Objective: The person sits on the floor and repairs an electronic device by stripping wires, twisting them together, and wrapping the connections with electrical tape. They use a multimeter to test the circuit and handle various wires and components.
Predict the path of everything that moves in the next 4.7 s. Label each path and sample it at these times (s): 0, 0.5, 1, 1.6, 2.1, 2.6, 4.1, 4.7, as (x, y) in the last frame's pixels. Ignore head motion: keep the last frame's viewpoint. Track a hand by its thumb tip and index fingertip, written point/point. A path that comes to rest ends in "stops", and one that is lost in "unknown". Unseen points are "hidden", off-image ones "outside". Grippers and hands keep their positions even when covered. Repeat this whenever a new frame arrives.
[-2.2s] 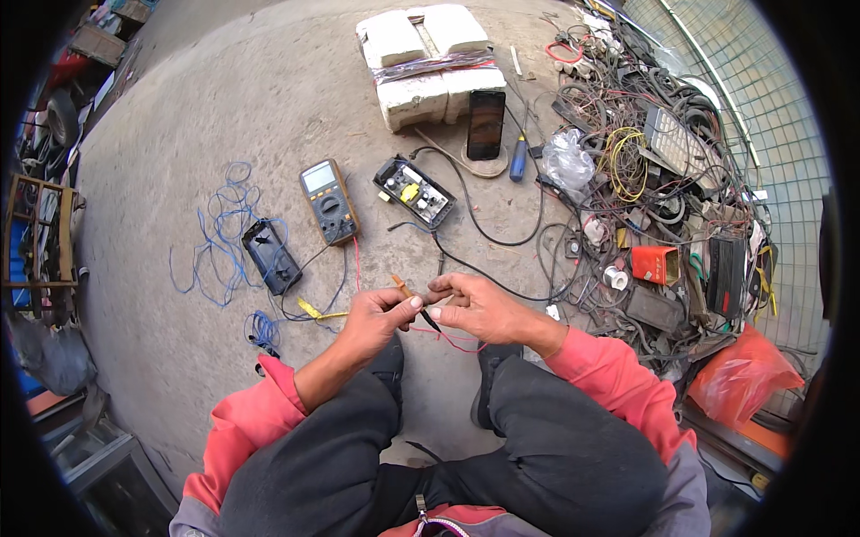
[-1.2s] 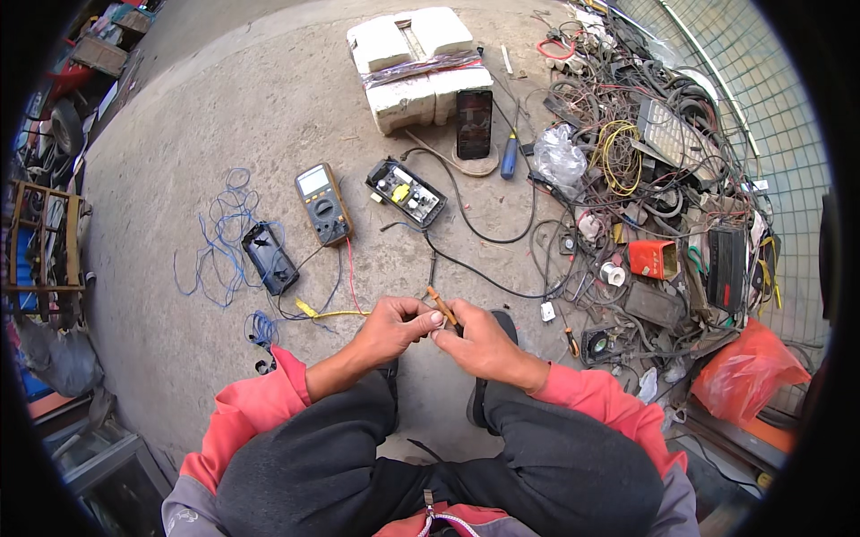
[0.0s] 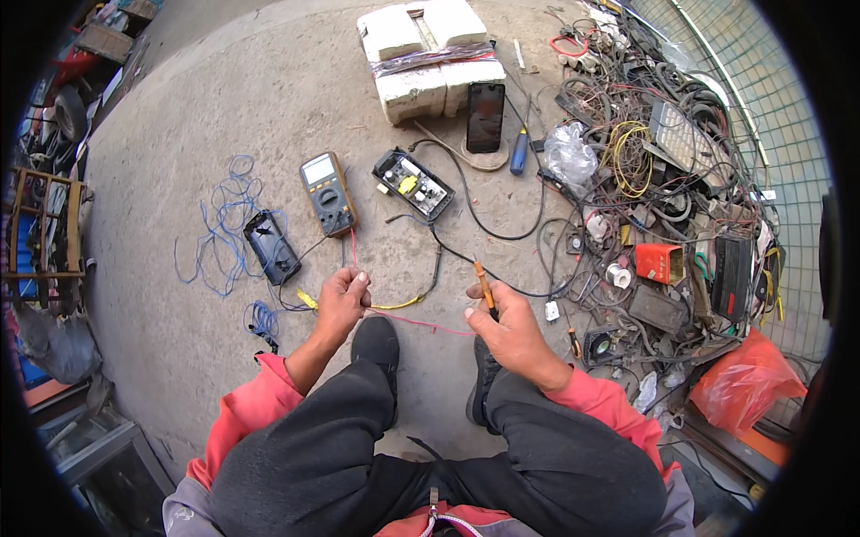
orange and black multimeter probe with red lead: (486, 290) (489, 285) (589, 230) (670, 214) (562, 244) (507, 257) (492, 227) (492, 227)
yellow wire with black end: (395, 306) (395, 306) (395, 306) (372, 314) (380, 312) (377, 321) (409, 319) (415, 325)
left hand: (366, 274)/(368, 284) (353, 271)/(352, 283) (347, 298)/(345, 296) (384, 313)/(389, 301) (392, 309)/(394, 305) (398, 324)/(402, 320) (437, 317)/(432, 315) (439, 309)/(439, 316)
right hand: (470, 312)/(472, 299) (475, 307)/(477, 291) (565, 244)/(565, 237) (651, 217)/(649, 216) (557, 254)/(561, 247) (518, 269)/(520, 248) (460, 319)/(455, 316) (454, 328)/(458, 329)

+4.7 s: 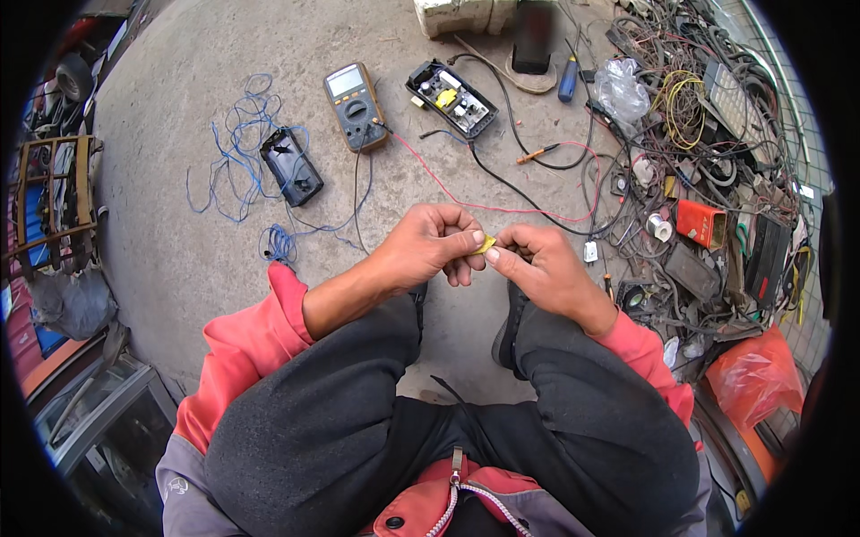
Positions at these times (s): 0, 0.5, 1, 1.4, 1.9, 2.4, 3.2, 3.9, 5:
yellow wire with black end: (484, 244) (475, 231) (501, 207) (502, 216) (507, 237) (503, 244) (505, 249) (490, 237) (506, 255)
left hand: (482, 235)/(480, 242) (428, 217)/(442, 241) (405, 253)/(427, 236) (408, 260)/(429, 246) (497, 253)/(489, 256) (493, 259)/(489, 252) (490, 258)/(506, 239) (488, 243)/(490, 236) (485, 253)/(499, 245)
right hand: (496, 257)/(500, 259) (541, 217)/(539, 229) (585, 193)/(583, 204) (575, 201)/(573, 213) (518, 236)/(518, 251) (512, 237)/(515, 259) (513, 233)/(515, 259) (506, 237)/(502, 243) (513, 236)/(509, 260)

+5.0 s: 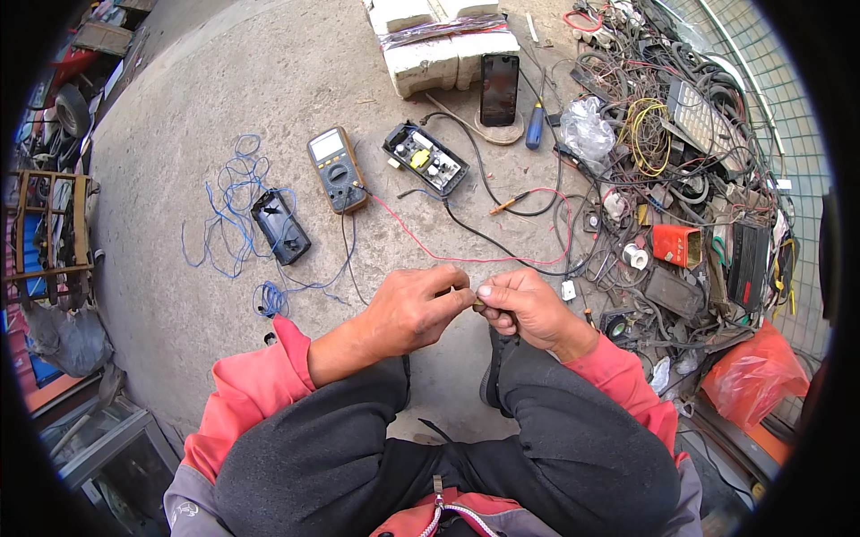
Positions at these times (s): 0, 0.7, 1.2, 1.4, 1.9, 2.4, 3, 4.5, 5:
yellow wire with black end: (477, 305) (470, 294) (469, 294) (468, 293) (468, 289) (466, 293) (453, 287) (456, 290) (466, 284)
left hand: (458, 305)/(469, 297) (465, 290)/(459, 294) (463, 290)/(459, 299) (462, 289)/(458, 299) (459, 286)/(455, 297) (458, 287)/(453, 301) (462, 290)/(462, 281) (465, 297)/(453, 293) (463, 291)/(457, 296)
right hand: (483, 287)/(481, 309) (478, 301)/(476, 303) (477, 303)/(475, 303) (475, 304)/(475, 301) (474, 300)/(475, 284) (472, 301)/(471, 287) (477, 297)/(478, 292) (480, 287)/(477, 280) (480, 287)/(479, 281)

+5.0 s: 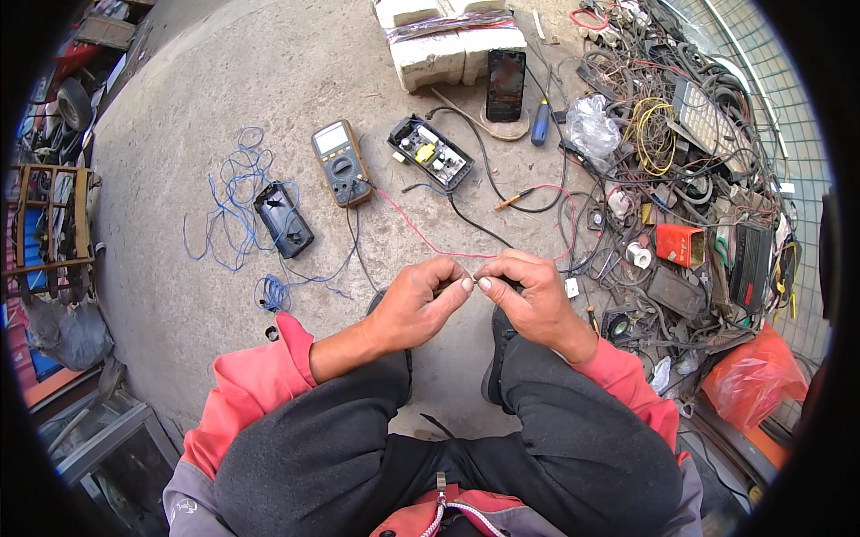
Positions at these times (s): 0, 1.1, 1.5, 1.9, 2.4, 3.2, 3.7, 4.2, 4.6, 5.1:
yellow wire with black end: (470, 279) (466, 283) (469, 278) (464, 276) (467, 269) (460, 264) (465, 250) (468, 246) (458, 251) (454, 250)
roll of black electrical tape: hidden hidden hidden hidden hidden hidden (564, 272) (512, 275) (506, 279) (506, 281)
left hand: (468, 286)/(462, 291) (461, 278)/(463, 298) (466, 278)/(460, 295) (463, 275)/(451, 293) (463, 268)/(451, 288) (457, 263)/(450, 283) (463, 251)/(461, 269) (480, 258)/(469, 263) (477, 264)/(467, 260) (479, 273)/(465, 251)
right hand: (485, 282)/(484, 276) (526, 269)/(529, 234) (606, 264)/(611, 246) (642, 290)/(633, 298) (625, 324)/(628, 332) (624, 318)/(627, 324) (578, 270)/(562, 262) (514, 295)/(510, 276) (508, 299)/(510, 288) (510, 307)/(512, 289)

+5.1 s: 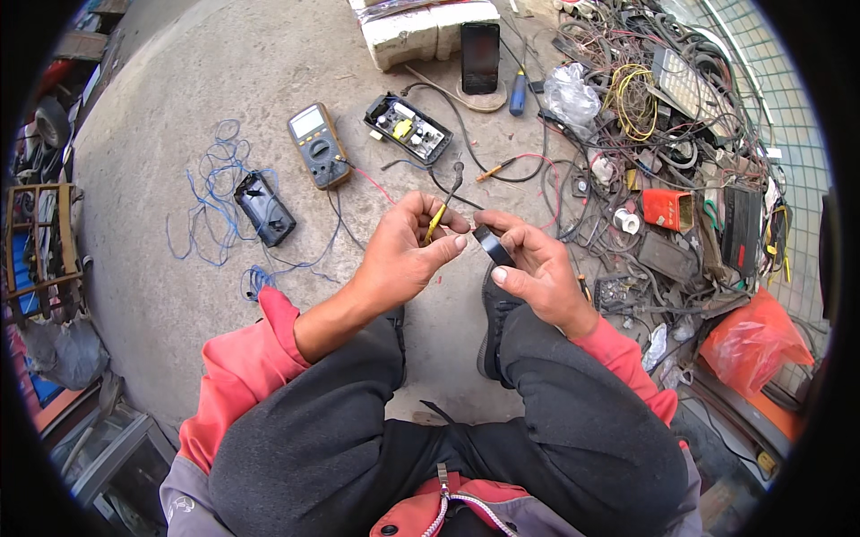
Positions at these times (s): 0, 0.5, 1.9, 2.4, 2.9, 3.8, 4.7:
yellow wire with black end: (437, 219) (440, 228) (432, 234) stops
roll of black electrical tape: (492, 247) (490, 259) (487, 271) stops
left hand: (464, 240)/(448, 220) (464, 254)/(440, 236) (469, 256)/(450, 249) (466, 257)/(449, 251) (458, 255)/(440, 251) (449, 259)/(441, 252) (458, 251)/(448, 247)
right hand: (498, 273)/(499, 255) (496, 285)/(494, 268) (491, 293)/(492, 280) (488, 296)/(491, 280) (483, 300)/(486, 280) (479, 299)/(489, 277) (485, 296)/(494, 281)

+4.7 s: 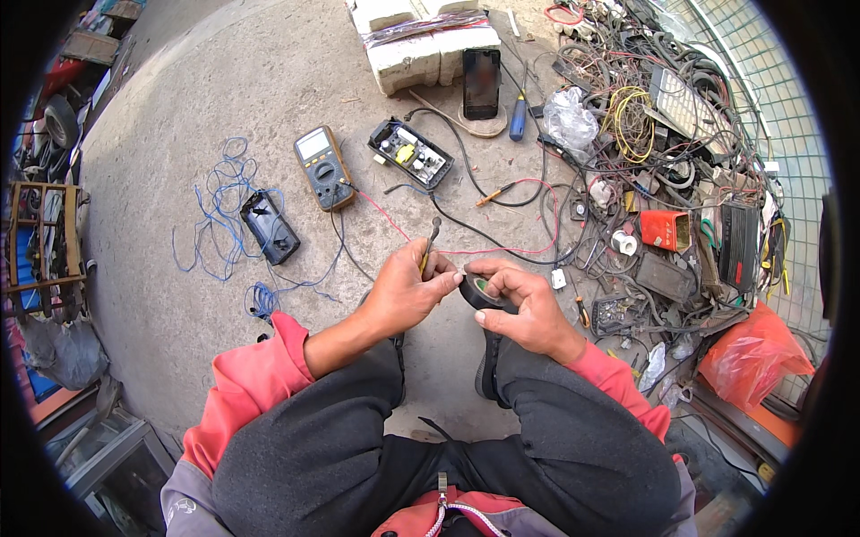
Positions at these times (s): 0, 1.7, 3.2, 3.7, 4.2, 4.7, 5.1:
yellow wire with black end: (426, 258) (439, 268) (464, 280) (470, 271) stops
roll of black electrical tape: (481, 293) (505, 306) (505, 302) (506, 299) stops
left hand: (457, 275)/(447, 271) (476, 300)/(461, 272) (470, 296)/(461, 269) (462, 280)/(458, 279) (460, 269)/(457, 280) (457, 273)/(453, 271) (460, 278)/(458, 270)
right hand: (482, 319)/(491, 304) (498, 294)/(486, 292) (504, 271)/(485, 267) (508, 266)/(491, 267) stops

